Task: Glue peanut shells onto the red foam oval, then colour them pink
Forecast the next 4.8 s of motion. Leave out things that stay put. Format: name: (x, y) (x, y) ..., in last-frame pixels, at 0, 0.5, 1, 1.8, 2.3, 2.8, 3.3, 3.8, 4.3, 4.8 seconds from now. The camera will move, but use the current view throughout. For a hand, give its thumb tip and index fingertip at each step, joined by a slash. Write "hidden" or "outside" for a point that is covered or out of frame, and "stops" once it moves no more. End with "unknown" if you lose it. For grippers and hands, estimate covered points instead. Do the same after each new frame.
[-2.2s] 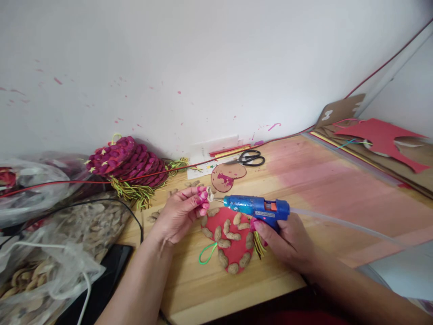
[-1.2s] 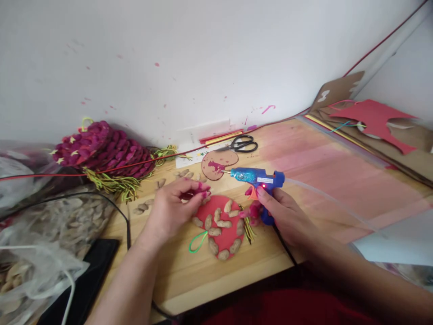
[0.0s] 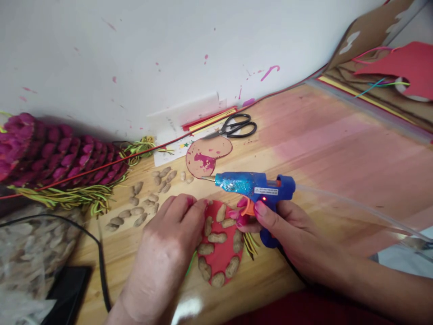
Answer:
left hand: (202, 218)/(207, 208) (204, 216)/(210, 205) (203, 216)/(210, 206) (200, 211)/(205, 203) (202, 213)/(209, 204) (204, 212)/(209, 204) (208, 212)/(213, 206) (196, 210)/(203, 202) (206, 213)/(212, 210) (206, 213)/(212, 210)
right hand: (253, 204)/(240, 207) (252, 205)/(236, 207) (251, 205)/(236, 207) (250, 204)/(236, 204) (250, 203)/(234, 198) (249, 203)/(234, 198) (248, 203)/(234, 198) (250, 202)/(237, 204) (249, 203)/(236, 199) (248, 202)/(234, 195)

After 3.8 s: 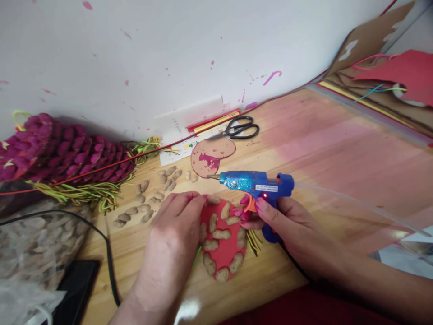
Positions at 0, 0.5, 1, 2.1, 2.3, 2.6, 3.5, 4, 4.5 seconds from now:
blue hot glue gun: (260, 187) (259, 186) (259, 186) (258, 187) (258, 185) (268, 182) (324, 183) (272, 196) (277, 187)
left hand: (201, 207)/(208, 200) (211, 210)/(217, 208) (211, 210)/(216, 208) (215, 210)/(215, 213) (213, 208)/(216, 205) (170, 186)/(176, 178) (167, 186)/(174, 181) (159, 183)/(164, 190) (104, 184)/(105, 161)
right hand: (254, 198)/(241, 201) (254, 199)/(240, 197) (252, 198)/(238, 193) (250, 200)/(242, 202) (253, 198)/(244, 198) (260, 192)/(253, 195) (304, 206)/(283, 194) (268, 210)/(259, 209) (272, 205)/(265, 207)

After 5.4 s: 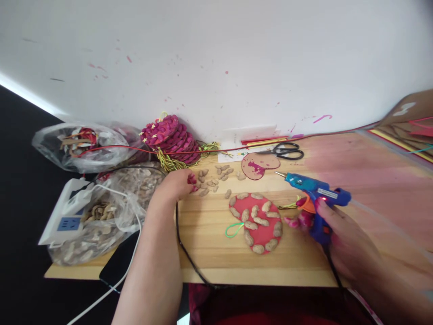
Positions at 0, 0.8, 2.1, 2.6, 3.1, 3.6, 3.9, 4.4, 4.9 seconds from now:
left hand: (193, 189)/(193, 186) (200, 182)/(203, 183) (206, 175)/(215, 174) (212, 177)/(226, 168) (219, 177)/(234, 171) (226, 182)/(241, 179) (223, 176)/(236, 174) (213, 165)/(216, 164) (210, 182)/(213, 181)

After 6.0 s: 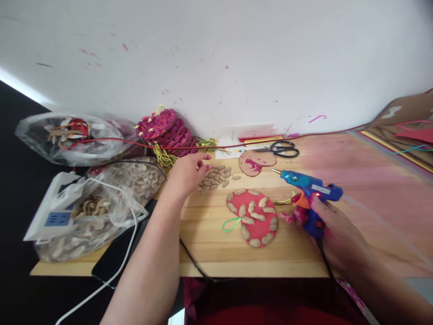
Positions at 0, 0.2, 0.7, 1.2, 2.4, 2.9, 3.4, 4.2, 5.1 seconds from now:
left hand: (208, 164)/(209, 161) (209, 165)/(209, 164) (209, 164)/(204, 166) (197, 171)/(200, 173) (214, 168)/(207, 179) (212, 165)/(210, 169) (210, 162)/(207, 172) (212, 175)/(216, 177) (217, 177)/(218, 180)

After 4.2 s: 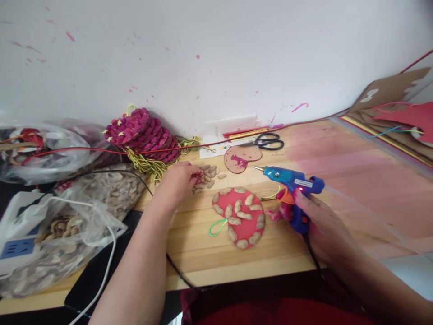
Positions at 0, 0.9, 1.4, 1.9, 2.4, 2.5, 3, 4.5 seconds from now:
peanut shell: hidden (204, 181) (238, 195) (238, 195) (237, 195) (238, 196) (238, 196) hidden
left hand: (196, 177)/(201, 178) (200, 179)/(203, 182) (234, 193)/(233, 198) (232, 190)/(230, 195) (230, 193)/(232, 195) (230, 193)/(232, 195) (230, 193)/(231, 196) (193, 167)/(193, 168)

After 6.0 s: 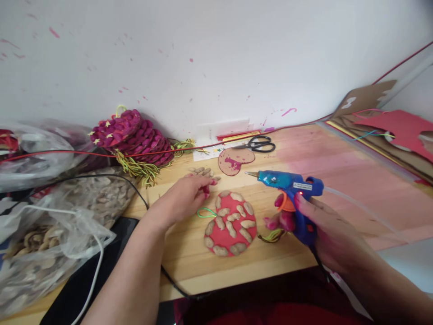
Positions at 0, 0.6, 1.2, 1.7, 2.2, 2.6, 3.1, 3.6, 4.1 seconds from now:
blue hot glue gun: (294, 185) (284, 202) (274, 197) (257, 204) (262, 207) (284, 197) (274, 199) (265, 202) (303, 192)
left hand: (204, 193)/(217, 188) (205, 196)/(208, 198) (182, 174)/(181, 179) (183, 178)/(187, 178) (184, 178)/(187, 178) (187, 180)/(189, 182) (180, 175)/(182, 175) (187, 173)/(191, 172) (182, 175)/(188, 174)
right hand: (294, 194)/(285, 206) (293, 211)/(287, 229) (281, 206)/(282, 236) (266, 210)/(269, 248) (272, 213)/(274, 246) (290, 204)/(278, 220) unknown

